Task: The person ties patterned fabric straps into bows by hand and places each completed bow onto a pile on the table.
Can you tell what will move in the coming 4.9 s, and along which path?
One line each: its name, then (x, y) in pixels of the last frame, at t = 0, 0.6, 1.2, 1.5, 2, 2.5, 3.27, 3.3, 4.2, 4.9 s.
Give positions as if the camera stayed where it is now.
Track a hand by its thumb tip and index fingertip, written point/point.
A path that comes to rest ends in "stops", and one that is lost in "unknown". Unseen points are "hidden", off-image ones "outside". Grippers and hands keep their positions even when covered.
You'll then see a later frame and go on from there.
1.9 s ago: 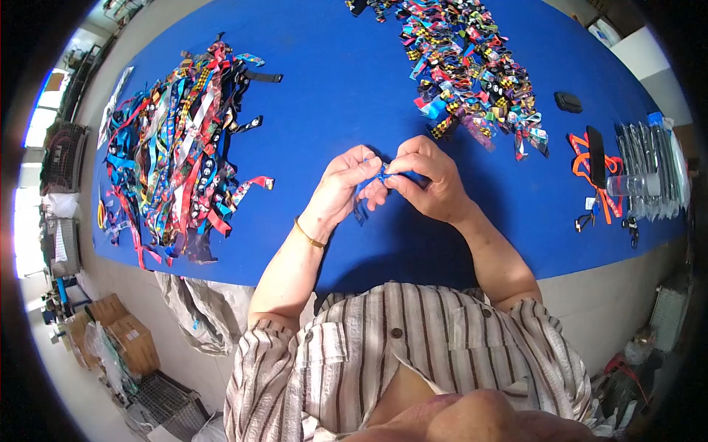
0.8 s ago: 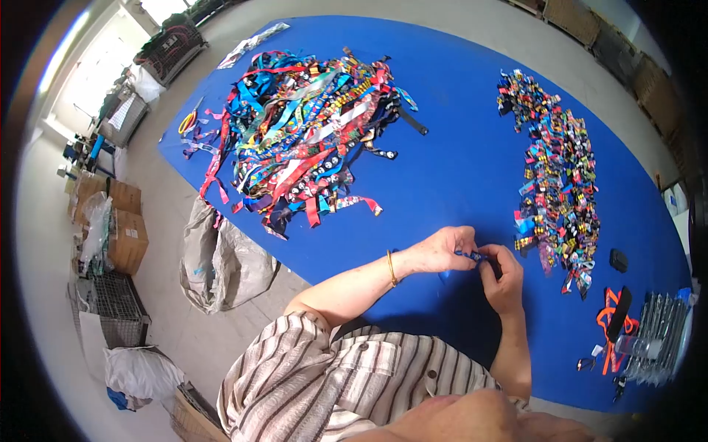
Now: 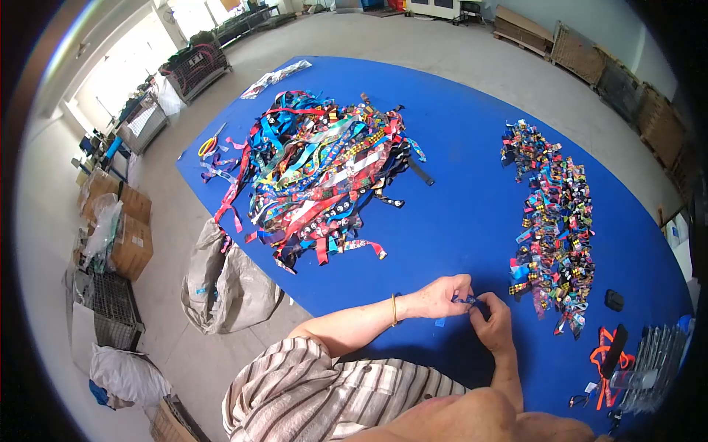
blue patterned fabric strap: (469, 301) (472, 301) (479, 307) (480, 309) (488, 293) (484, 294) (473, 297) stops
left hand: (466, 308)/(456, 300) (465, 306)/(466, 299) (467, 317)/(468, 315) (467, 318)/(468, 318) (476, 304)/(477, 292) (468, 292)/(480, 286) (472, 298)/(477, 288) (471, 299)/(477, 288) (471, 305)/(473, 298) (471, 304)/(475, 294)
right hand: (474, 309)/(477, 306) (478, 303)/(473, 309) (481, 309)/(477, 310) (483, 305)/(479, 307) (504, 288)/(504, 288) (499, 290)/(498, 289) (482, 299)/(481, 298) (481, 299)/(481, 298) (488, 297)/(488, 295) (481, 303)/(478, 307)

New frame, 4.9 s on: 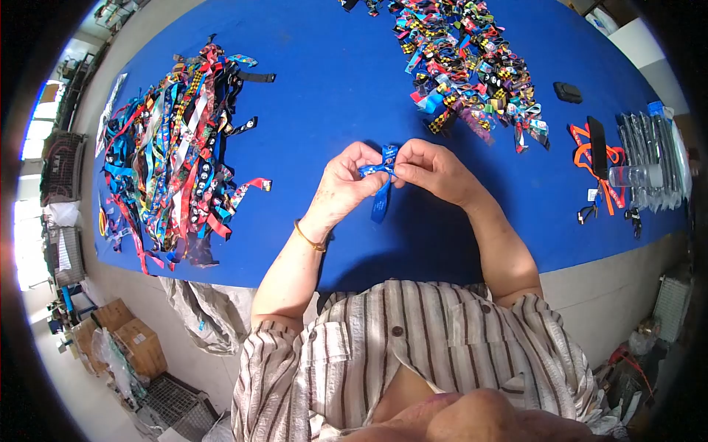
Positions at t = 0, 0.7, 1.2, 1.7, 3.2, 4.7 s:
blue patterned fabric strap: (385, 171) (386, 171) (386, 156) (385, 161) (382, 161) (389, 162)
left hand: (386, 176)/(383, 162) (382, 177)/(383, 165) (377, 153)/(387, 150) (382, 160)/(385, 155) (369, 149)/(374, 155) (377, 160)/(382, 158)
right hand: (397, 167)/(399, 172) (395, 171)/(392, 161) (397, 156)/(401, 160) (393, 159)/(391, 162) (396, 158)/(394, 159) (403, 148)/(401, 141)

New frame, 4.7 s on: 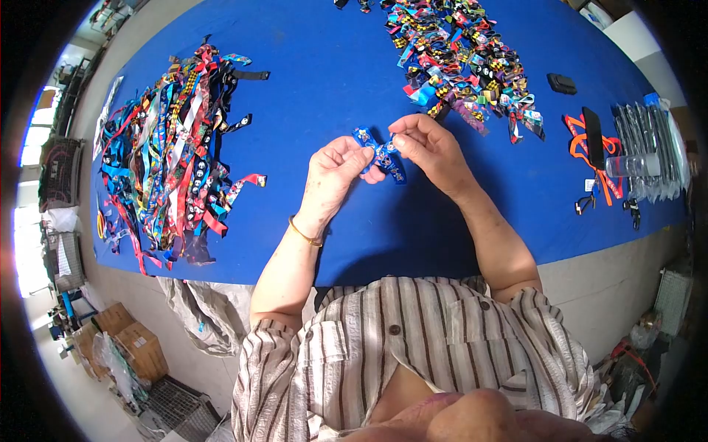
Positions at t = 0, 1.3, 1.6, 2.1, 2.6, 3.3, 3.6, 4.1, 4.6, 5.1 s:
blue patterned fabric strap: (382, 152) (388, 163) (388, 163) (389, 165) (377, 153) stops
left hand: (369, 151)/(375, 150) (390, 169)/(384, 177) (390, 170)/(385, 178) (391, 173)/(383, 181) (378, 158)/(369, 169) stops
right hand: (395, 138)/(393, 131) (389, 150)/(391, 153) (387, 153)/(393, 155) (389, 150)/(392, 153) (388, 162)/(391, 153) (387, 161)/(394, 154) (389, 159)/(392, 148) (387, 157)/(386, 147) (384, 155)/(387, 149) (385, 154)/(389, 152)

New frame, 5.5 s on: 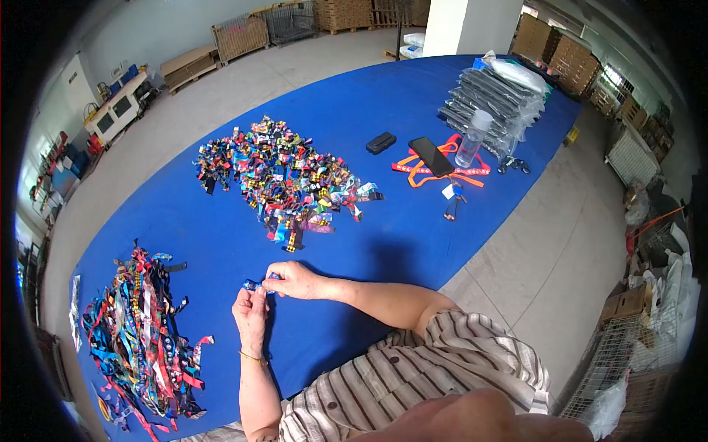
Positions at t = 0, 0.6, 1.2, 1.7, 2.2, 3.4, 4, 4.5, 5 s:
blue patterned fabric strap: (260, 285) (260, 279) (258, 280) (250, 287) (264, 291) (226, 257) (229, 275) (285, 291) (303, 305)
left hand: (261, 287)/(262, 299) (254, 288)/(256, 286) (249, 289)/(242, 279) (242, 289)/(246, 290) (263, 295)/(261, 301) (234, 286)/(233, 287) (232, 286)/(231, 287) (231, 281)/(230, 286) (226, 279)/(228, 282)
right hand: (264, 285)/(269, 287) (266, 273)/(272, 277) (262, 277)/(267, 280) (266, 298)/(272, 300) (268, 289)/(272, 285) (231, 249)/(234, 247) (239, 268)/(241, 264) (295, 286)/(296, 281) (313, 301)/(311, 294)

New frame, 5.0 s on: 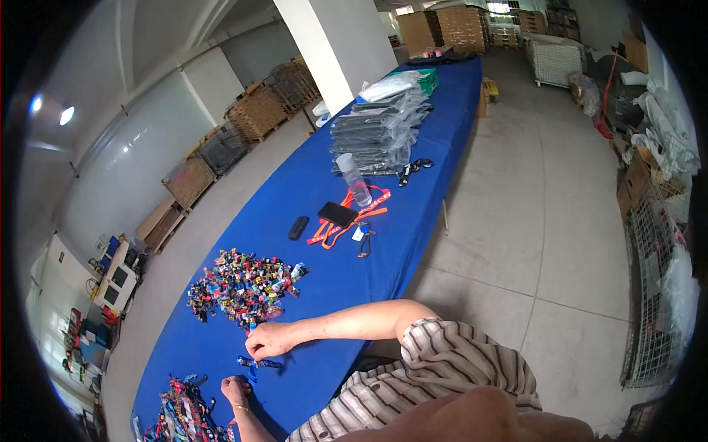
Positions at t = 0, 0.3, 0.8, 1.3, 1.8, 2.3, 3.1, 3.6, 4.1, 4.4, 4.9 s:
blue patterned fabric strap: (254, 365) (247, 363) (223, 347) (206, 339) (206, 332) (204, 316) stops
right hand: (258, 360)/(258, 356) (247, 358)/(248, 354) (218, 340)/(219, 337) (201, 332)/(202, 330) (201, 326)/(201, 325) (200, 313)/(199, 310) (202, 309)/(197, 304) (198, 307)/(194, 306) (205, 317)/(203, 313) (203, 320)/(202, 312) (202, 330)/(203, 328)

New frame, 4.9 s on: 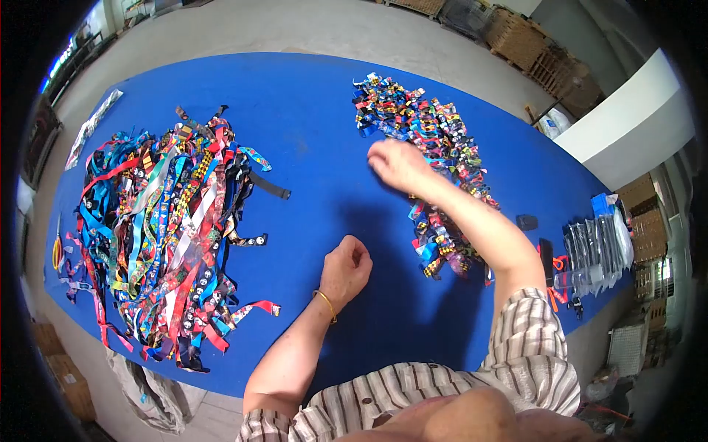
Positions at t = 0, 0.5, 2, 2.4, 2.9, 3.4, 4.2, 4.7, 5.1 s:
pink patterned fabric strap: (241, 313) (241, 313) (241, 313) (241, 313) (241, 313) (241, 313) (249, 322) (326, 337) (375, 330)
left hand: (365, 254)/(361, 253) (363, 253)/(364, 250) outside outside/(462, 441) outside (207, 306)/(204, 298) (315, 321)/(315, 314) (399, 336)/(401, 331) (356, 338)/(349, 335)
right hand: (373, 160)/(375, 157) (390, 339)/(400, 331) (388, 345)/(396, 342) (388, 346)/(397, 342) (387, 345)/(392, 340) (390, 339)/(390, 335) (392, 336)/(392, 326) (410, 326)/(407, 317) (463, 313)/(460, 311)

